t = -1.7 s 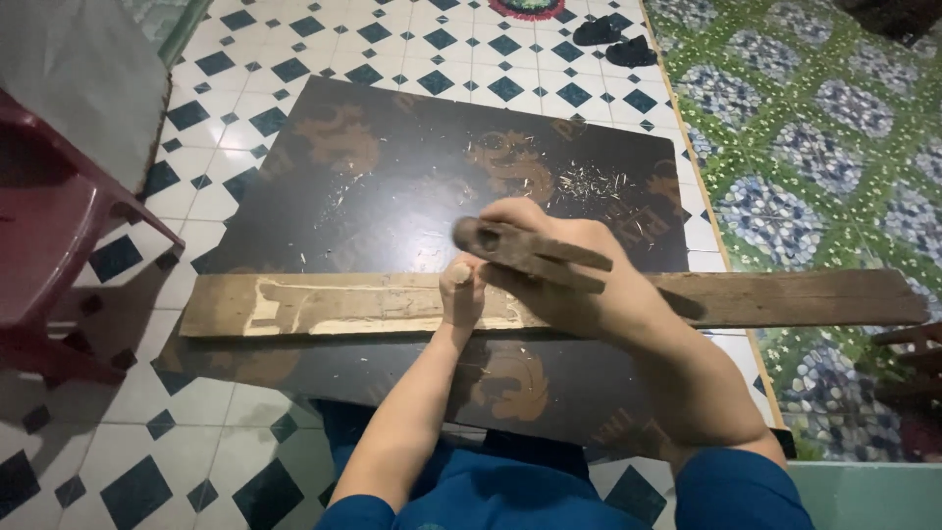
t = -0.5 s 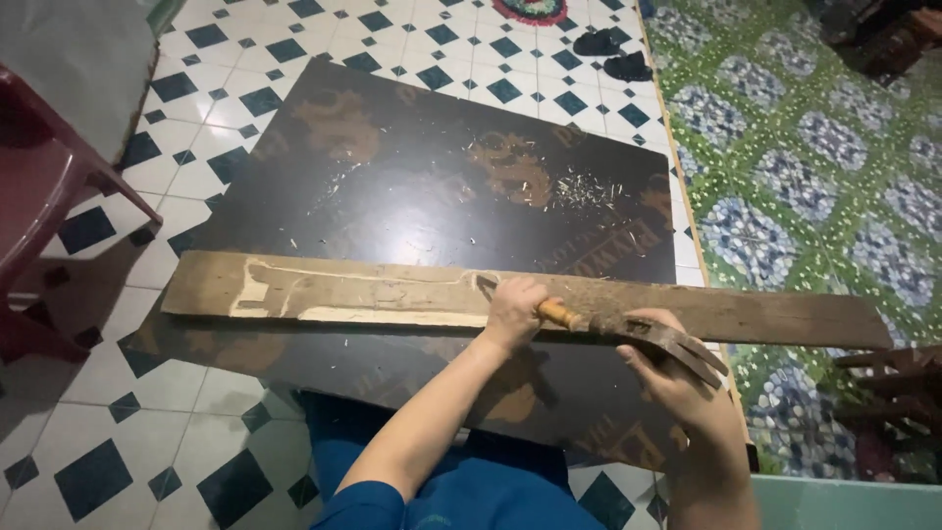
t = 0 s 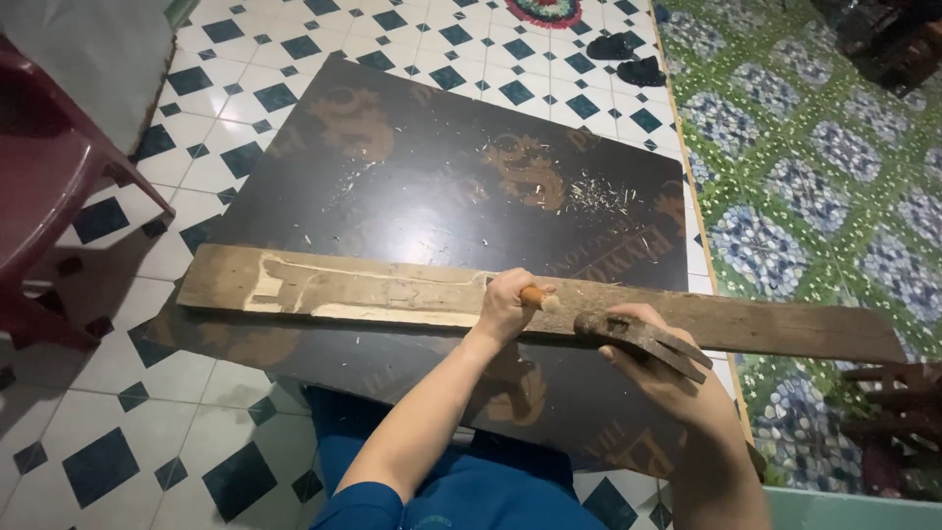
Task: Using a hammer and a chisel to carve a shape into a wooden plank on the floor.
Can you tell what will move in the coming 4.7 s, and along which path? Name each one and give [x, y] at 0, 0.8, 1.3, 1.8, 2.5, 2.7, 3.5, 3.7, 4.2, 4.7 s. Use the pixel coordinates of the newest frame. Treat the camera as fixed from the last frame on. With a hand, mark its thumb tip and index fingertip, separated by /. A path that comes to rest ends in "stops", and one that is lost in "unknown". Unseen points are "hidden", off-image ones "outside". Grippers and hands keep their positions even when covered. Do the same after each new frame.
claw hammer with long wooden handle: [636, 337] [625, 337] [612, 349] [603, 323] [447, 268] [474, 266] [570, 289] [544, 277] [430, 283] [565, 296]
wooden-handled chisel: [527, 294] [521, 285] [446, 268] [454, 275] [440, 270] [436, 269] [453, 285] [455, 285] [433, 275] [411, 265]
left hand: [557, 289]/[533, 298] [529, 273]/[519, 292] [471, 248]/[468, 267] [484, 253]/[479, 270] [436, 255]/[444, 279] [420, 245]/[436, 269] [475, 257]/[469, 277] [481, 260]/[475, 278] [449, 237]/[461, 262] [392, 240]/[416, 260]
right hand: [615, 356]/[601, 331] [586, 341]/[587, 326] [583, 356]/[590, 332] [574, 335]/[572, 312] [413, 288]/[427, 249] [461, 282]/[467, 275] [536, 300]/[563, 300] [514, 291]/[532, 280] [425, 299]/[429, 279] [527, 320]/[540, 308]

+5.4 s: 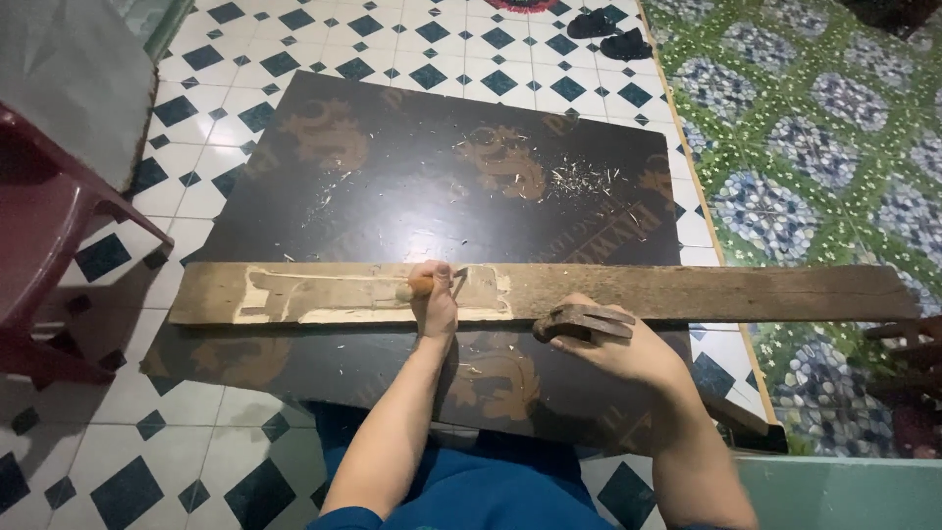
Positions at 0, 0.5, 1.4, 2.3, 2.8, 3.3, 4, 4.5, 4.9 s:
claw hammer with long wooden handle: [580, 322] [566, 315] [420, 301] [594, 388] [552, 294] [399, 257] [505, 269] [654, 330] [594, 285]
wooden-handled chisel: [427, 284] [431, 290] hidden [415, 276] [430, 274] [425, 269] [419, 264] [423, 286] [452, 255]
left hand: [437, 258]/[441, 278] [447, 263]/[446, 278] [429, 245]/[440, 270] [430, 255]/[431, 274] [452, 248]/[448, 265] [451, 266]/[447, 275] [447, 237]/[448, 263] [451, 266]/[451, 276] [479, 254]/[463, 260]
right hand: [550, 337]/[556, 330] [539, 333]/[545, 308] [414, 317]/[420, 290] [565, 396]/[566, 384] [509, 315]/[513, 289] [385, 279]/[409, 273] [481, 286]/[497, 282] [624, 346]/[620, 321] [554, 296]/[557, 285]

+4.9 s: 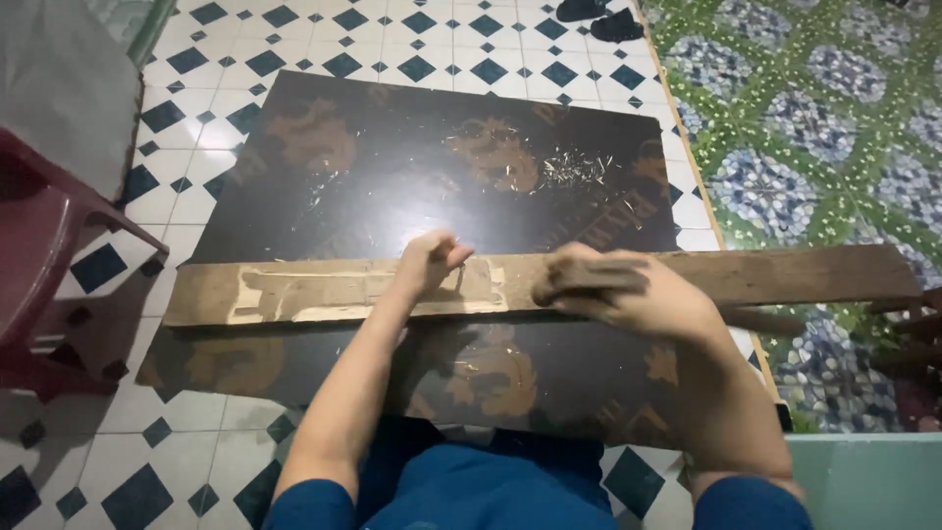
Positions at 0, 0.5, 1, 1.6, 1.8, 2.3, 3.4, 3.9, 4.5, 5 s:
claw hammer with long wooden handle: [586, 280] [553, 233] [522, 204] [491, 154] [531, 264] [585, 285] [476, 194] [524, 263] [638, 297] [603, 298]
wooden-handled chisel: [445, 252] [460, 227] [473, 224] [479, 219] [469, 226] [442, 228] [469, 241] [452, 247] [431, 254] [453, 276]
left hand: [472, 250]/[457, 256] [476, 238]/[472, 237] [494, 241]/[491, 229] [488, 243]/[488, 227] [493, 241]/[474, 244] [472, 215]/[464, 231] [499, 236]/[479, 245] [523, 282]/[504, 288] [464, 248]/[450, 257] [482, 278]/[467, 279]
right hand: [545, 294]/[549, 281] [509, 259]/[540, 256] [467, 189]/[504, 195] [454, 184]/[483, 192] [508, 290]/[526, 287] [527, 303]/[553, 296] [450, 224]/[481, 226] [482, 279]/[507, 279] [605, 310]/[597, 282] [571, 315]/[565, 288]

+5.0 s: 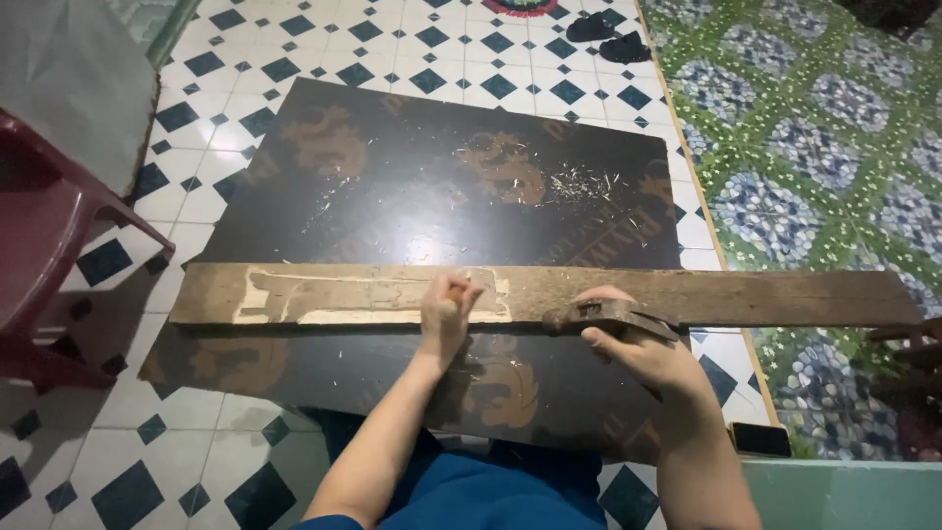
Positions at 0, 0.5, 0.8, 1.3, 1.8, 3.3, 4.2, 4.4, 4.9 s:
claw hammer with long wooden handle: [609, 315] [565, 301] [576, 311] [627, 355] [617, 365] [614, 358] [605, 370] [611, 373] [563, 272]
wooden-handled chisel: [459, 287] [493, 289] [499, 286] [387, 255] [484, 322] [402, 255] [428, 248] [430, 251] [458, 245]
left hand: [488, 290]/[473, 291] [513, 284]/[491, 288] [519, 279]/[494, 284] [415, 237]/[411, 238] [506, 307]/[491, 309] [388, 246]/[411, 241] [453, 245]/[436, 241] [454, 249]/[442, 249] [489, 251]/[462, 245]
right hand: [577, 331]/[572, 304] [538, 306]/[533, 284] [522, 302]/[519, 280] [604, 359]/[607, 341] [592, 371]/[592, 351] [591, 364]/[589, 340] [579, 378]/[577, 353] [584, 381]/[582, 355] [524, 284]/[525, 255]

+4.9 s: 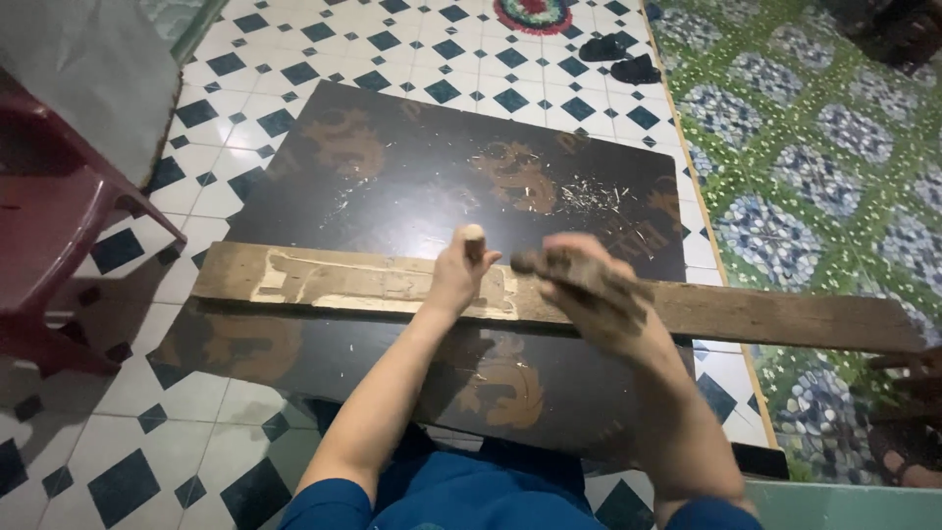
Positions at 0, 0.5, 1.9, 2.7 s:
claw hammer with long wooden handle: [580, 275] [536, 214] [603, 370] [518, 266]
wooden-handled chisel: [474, 249] [492, 254] [459, 277] hidden
left hand: [504, 256]/[477, 249] [517, 259]/[496, 245] [467, 283]/[480, 278] [488, 271]/[491, 258]
right hand: [542, 286]/[544, 257] [488, 227]/[512, 214] [570, 384]/[576, 364] [474, 268]/[496, 244]

